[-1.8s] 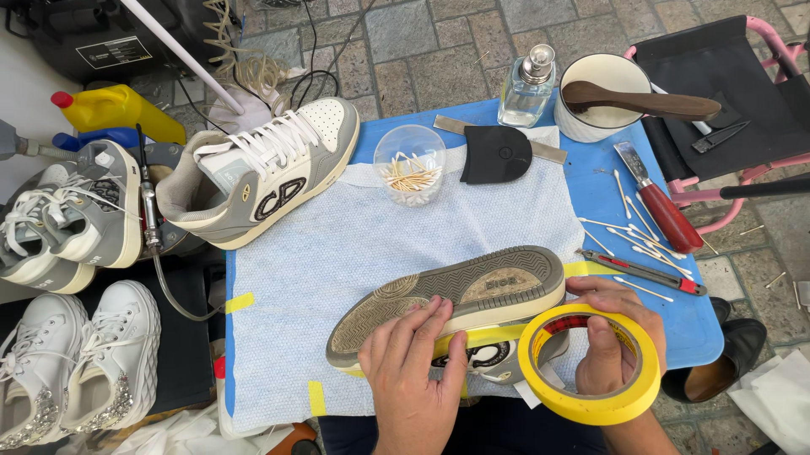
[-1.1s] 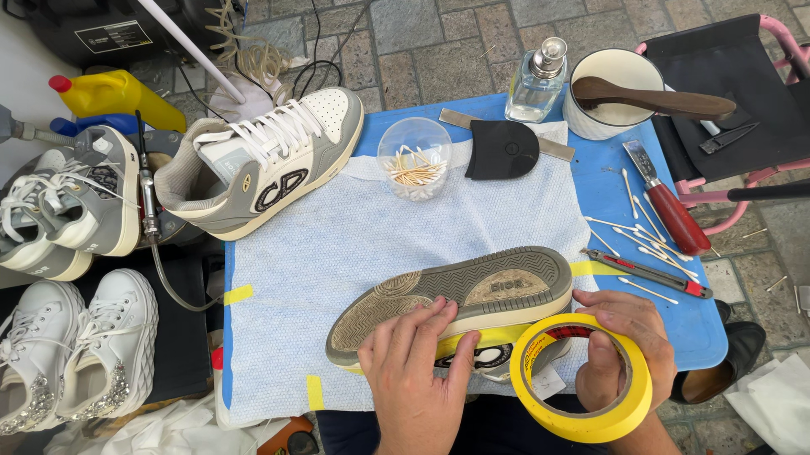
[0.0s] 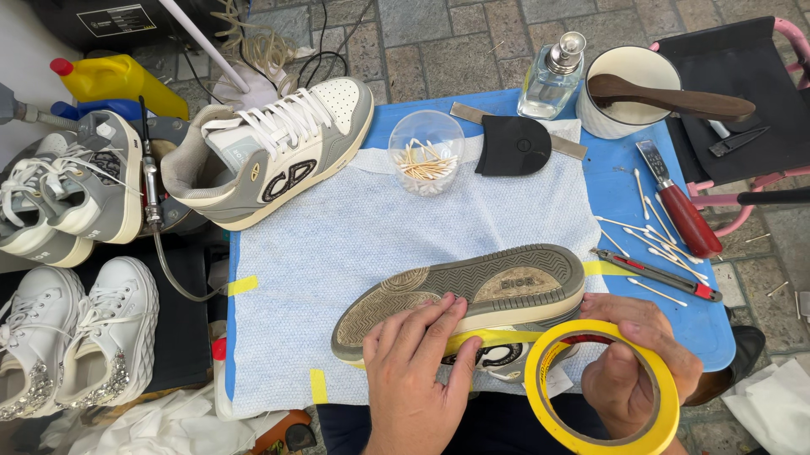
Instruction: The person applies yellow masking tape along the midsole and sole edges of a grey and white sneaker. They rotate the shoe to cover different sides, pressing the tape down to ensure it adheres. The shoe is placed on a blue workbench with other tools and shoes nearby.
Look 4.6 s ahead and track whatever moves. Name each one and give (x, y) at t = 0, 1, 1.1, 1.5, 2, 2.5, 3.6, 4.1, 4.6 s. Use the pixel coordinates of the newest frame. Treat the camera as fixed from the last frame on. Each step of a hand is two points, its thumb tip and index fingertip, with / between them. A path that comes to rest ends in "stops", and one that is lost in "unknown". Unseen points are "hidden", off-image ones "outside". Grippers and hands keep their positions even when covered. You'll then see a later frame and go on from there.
yellow masking tape roll: (601, 387) (605, 377) (604, 374) (604, 361) (606, 372) (621, 353) (621, 348) (627, 336) (628, 329)
left hand: (476, 344)/(461, 303) (479, 335)/(459, 302) (480, 334)/(460, 301) (479, 328)/(459, 303) (494, 323)/(465, 293) (508, 320)/(478, 293) (511, 331)/(498, 282) (514, 330)/(498, 285) (517, 330)/(497, 290)
right hand: (620, 342)/(638, 320) (626, 331)/(646, 311) (626, 330)/(646, 310) (626, 316)/(640, 299) (628, 328)/(643, 310) (642, 311)/(651, 292) (636, 307)/(641, 293) (640, 302)/(644, 282) (638, 296)/(639, 278)

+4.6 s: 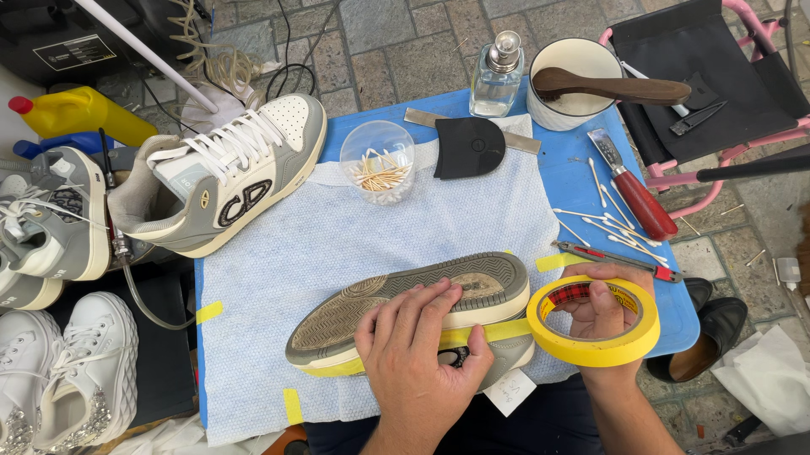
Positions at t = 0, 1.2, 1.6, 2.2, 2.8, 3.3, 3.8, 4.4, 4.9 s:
grey and white sneaker: (413, 322) (416, 320) (415, 320) (414, 320) (417, 320) (418, 321) (423, 325) (462, 379) (491, 422)
yellow masking tape roll: (592, 321) (599, 318) (593, 309) (592, 307) (590, 305) (589, 303) (586, 307) (594, 314) (537, 339)
left hand: (477, 333)/(454, 295) (484, 330)/(456, 292) (482, 326)/(454, 290) (478, 326)/(455, 289) (483, 325)/(455, 290) (488, 325)/(455, 289) (491, 324)/(459, 292) (520, 379)/(510, 267) (495, 414)/(442, 321)
right hand: (599, 287)/(600, 269) (614, 284)/(617, 270) (602, 276)/(599, 265) (603, 278)/(596, 268) (598, 272)/(567, 258) (590, 273)/(570, 263) (555, 287)/(545, 260) (567, 278)/(555, 256) (492, 309)/(483, 282)

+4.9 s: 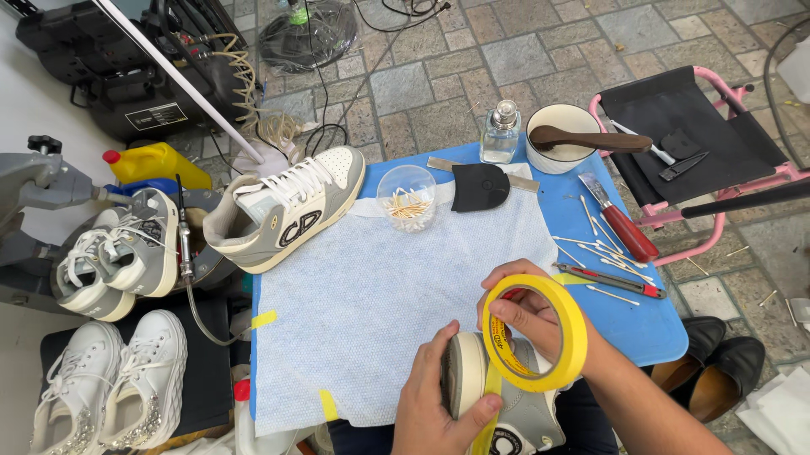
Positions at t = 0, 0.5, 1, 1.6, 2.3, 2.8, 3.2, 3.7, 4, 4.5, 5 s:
grey and white sneaker: (496, 404) (485, 408) (489, 408) (485, 410) (484, 410) (484, 412) (484, 412) (487, 409) (489, 410) (495, 410) (510, 423)
yellow masking tape roll: (534, 332) (526, 336) (522, 324) (515, 322) (524, 321) (514, 317) (510, 319) (503, 316) (503, 316) (511, 321) (526, 345)
left hand: (499, 392)/(453, 321) (490, 395)/(447, 327) (485, 392)/(450, 330) (468, 373)/(448, 329) (467, 375)/(456, 336) (466, 379)/(459, 340) (464, 381)/(454, 335) (477, 387)/(452, 342) (477, 383)/(450, 340) (493, 413)/(452, 341) (518, 442)/(466, 363)
right hand: (495, 307)/(487, 286) (490, 307)/(484, 285) (489, 298)/(483, 280) (488, 296)/(481, 280) (498, 291)/(491, 278) (487, 295)/(479, 282) (483, 297)/(475, 283) (477, 294)/(471, 283) (477, 292)/(470, 284) (486, 299)/(479, 289) (497, 321)/(489, 308)

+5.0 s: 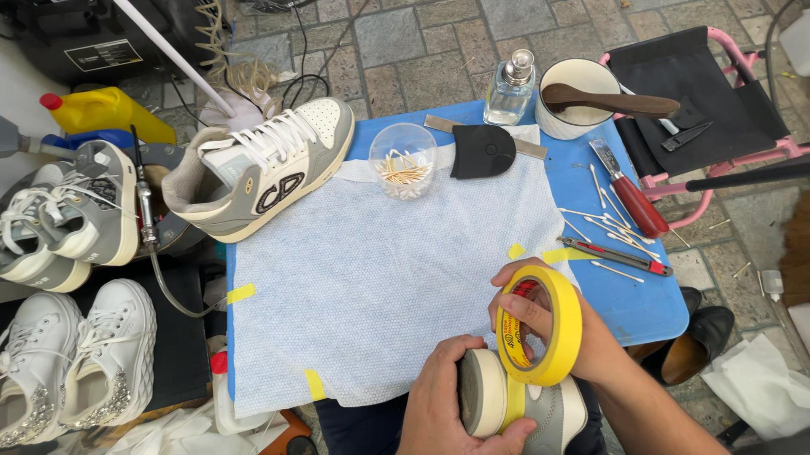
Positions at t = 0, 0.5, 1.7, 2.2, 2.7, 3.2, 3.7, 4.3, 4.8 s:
grey and white sneaker: (519, 404) (520, 404) (518, 406) (517, 408) (505, 409) (500, 411) (382, 442) (427, 337) (518, 273)
yellow masking tape roll: (538, 325) (532, 320) (519, 312) (514, 314) (508, 316) (504, 316) (429, 342) (585, 403) (645, 367)
left hand: (529, 425)/(472, 342) (532, 426)/(471, 341) (530, 435)/(480, 347) (530, 437)/(482, 349) (505, 428)/(465, 341) (504, 428)/(451, 342) (370, 437)/(373, 359) (482, 415)/(502, 426) (543, 392)/(552, 352)
right hand: (509, 300)/(499, 285) (504, 295)/(493, 285) (496, 294)/(485, 285) (494, 295)/(482, 288) (487, 297)/(477, 282) (489, 297)/(476, 276) (405, 321)/(388, 291) (554, 363)/(518, 335) (625, 317)/(607, 285)

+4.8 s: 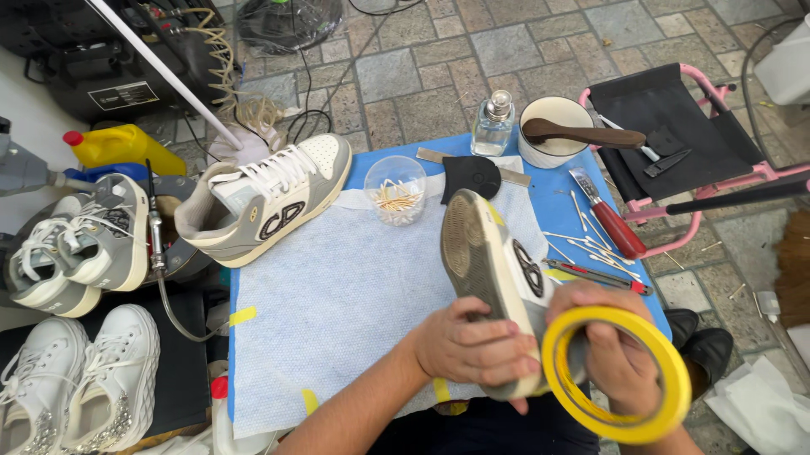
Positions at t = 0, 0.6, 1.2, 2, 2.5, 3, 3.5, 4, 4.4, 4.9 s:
grey and white sneaker: (500, 288) (471, 273) (459, 269) (452, 269) (450, 271) (449, 272) (446, 274) stops
yellow masking tape roll: (615, 374) (545, 350) (533, 346) (512, 348) (503, 342) (500, 335) (498, 333) (488, 332) (486, 331) (484, 308)
left hand: (527, 403)/(531, 362) (482, 391)/(453, 320) (472, 382)/(444, 315) (464, 376)/(429, 315) (454, 373)/(423, 319) (453, 373)/(422, 324) (450, 374)/(417, 329) (440, 368)/(415, 335) stops
right hand: (596, 327)/(579, 297) (532, 301)/(519, 282) (524, 298)/(514, 280) (497, 304)/(497, 281) (492, 297)/(494, 278) (490, 289)/(491, 270) (487, 287)/(490, 269) (470, 292)/(480, 270) (457, 295)/(463, 280) (462, 270)/(462, 258)

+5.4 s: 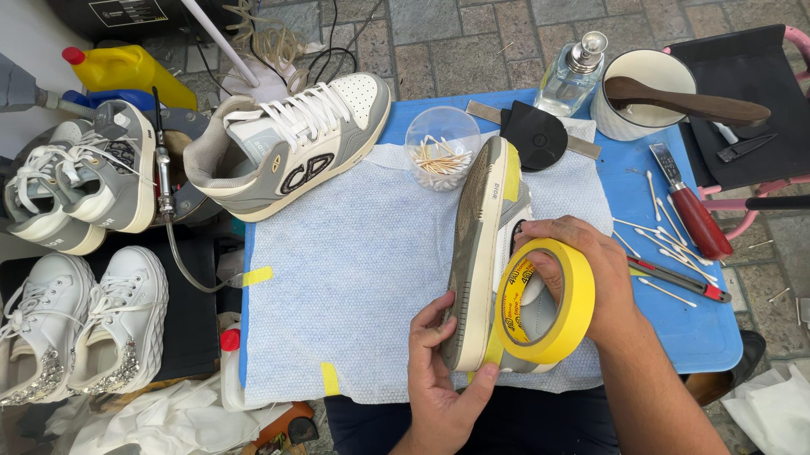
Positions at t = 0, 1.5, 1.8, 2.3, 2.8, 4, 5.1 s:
grey and white sneaker: (490, 255) (499, 297) (499, 297) (491, 297) (494, 296) (495, 289) (493, 288)
yellow masking tape roll: (545, 301) (538, 362) (542, 368) (561, 348) (561, 351) (544, 349) (544, 359)
left hand: (491, 361)/(457, 323) (443, 334)/(402, 272) (449, 339)/(407, 275) (432, 327)/(386, 253) (436, 328)/(377, 266) (439, 327)/(389, 276) (447, 321)/(391, 278)
right hand: (524, 256)/(527, 228) (522, 311)/(545, 300) (528, 311)/(557, 304) (555, 303)/(556, 289) (560, 312)/(556, 295) (551, 299)/(565, 284) (534, 311)/(540, 297)

